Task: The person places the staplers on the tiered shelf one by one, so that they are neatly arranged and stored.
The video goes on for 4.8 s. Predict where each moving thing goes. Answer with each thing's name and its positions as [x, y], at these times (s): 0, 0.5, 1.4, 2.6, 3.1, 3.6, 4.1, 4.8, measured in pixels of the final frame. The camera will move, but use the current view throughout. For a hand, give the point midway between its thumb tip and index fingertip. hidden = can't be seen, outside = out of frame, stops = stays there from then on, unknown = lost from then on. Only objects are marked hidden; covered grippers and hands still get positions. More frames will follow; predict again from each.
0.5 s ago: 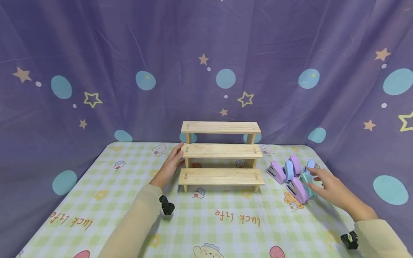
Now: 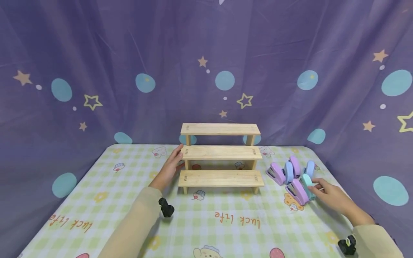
mint green stapler: [307, 186] [307, 185] [308, 178] [265, 149] [242, 141] [226, 132] [215, 123] [211, 121]
right hand: [305, 184] [304, 189] [306, 182] [263, 155] [238, 145] [222, 137] [211, 128] [205, 126]

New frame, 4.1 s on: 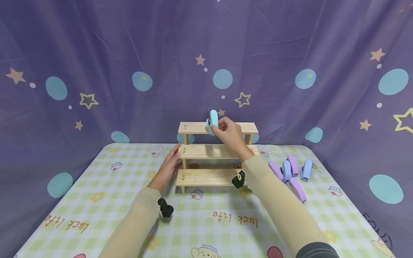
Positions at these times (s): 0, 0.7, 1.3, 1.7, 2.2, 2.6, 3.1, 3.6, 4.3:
right hand: [208, 127] [203, 125] [202, 123] [202, 123] [203, 122] [205, 125] [219, 126] [243, 132] [273, 160]

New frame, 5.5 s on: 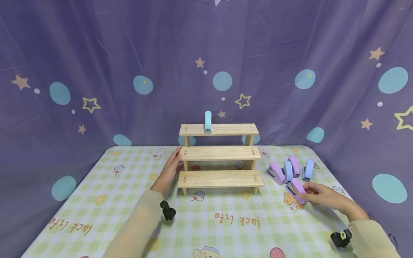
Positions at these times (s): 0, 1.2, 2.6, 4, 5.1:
purple stapler: [296, 191] [297, 184] [270, 152] [238, 121] [230, 121]
right hand: [295, 195] [297, 186] [267, 157] [235, 125] [225, 124]

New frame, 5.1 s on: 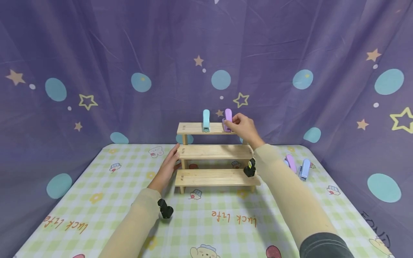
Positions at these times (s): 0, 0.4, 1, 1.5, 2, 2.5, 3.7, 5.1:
right hand: [224, 123] [221, 123] [223, 121] [231, 121] [249, 129] [260, 144] [270, 173] [270, 170]

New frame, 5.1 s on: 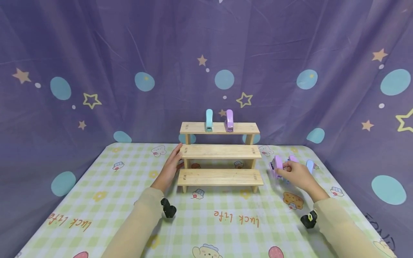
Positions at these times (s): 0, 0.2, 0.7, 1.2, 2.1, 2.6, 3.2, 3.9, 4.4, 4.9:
purple stapler: [277, 166] [278, 161] [268, 151] [246, 147] [213, 145] [208, 145] stops
right hand: [273, 170] [274, 164] [266, 155] [244, 152] [210, 149] [205, 149] [204, 149] [204, 148] [209, 148] [227, 151]

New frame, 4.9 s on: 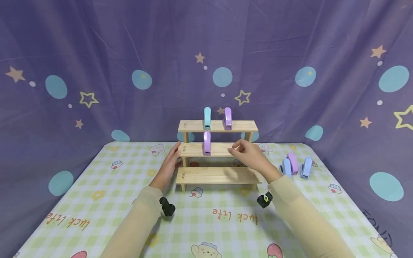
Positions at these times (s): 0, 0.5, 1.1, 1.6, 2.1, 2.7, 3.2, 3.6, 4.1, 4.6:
light blue stapler: [286, 168] [286, 168] [286, 168] [286, 170] [286, 169] [286, 170] [287, 168] [285, 162] [276, 152] [255, 147]
right hand: [226, 149] [254, 155] [281, 163] [285, 170] [282, 172] [282, 172] [283, 170] [281, 165] [271, 156] [252, 151]

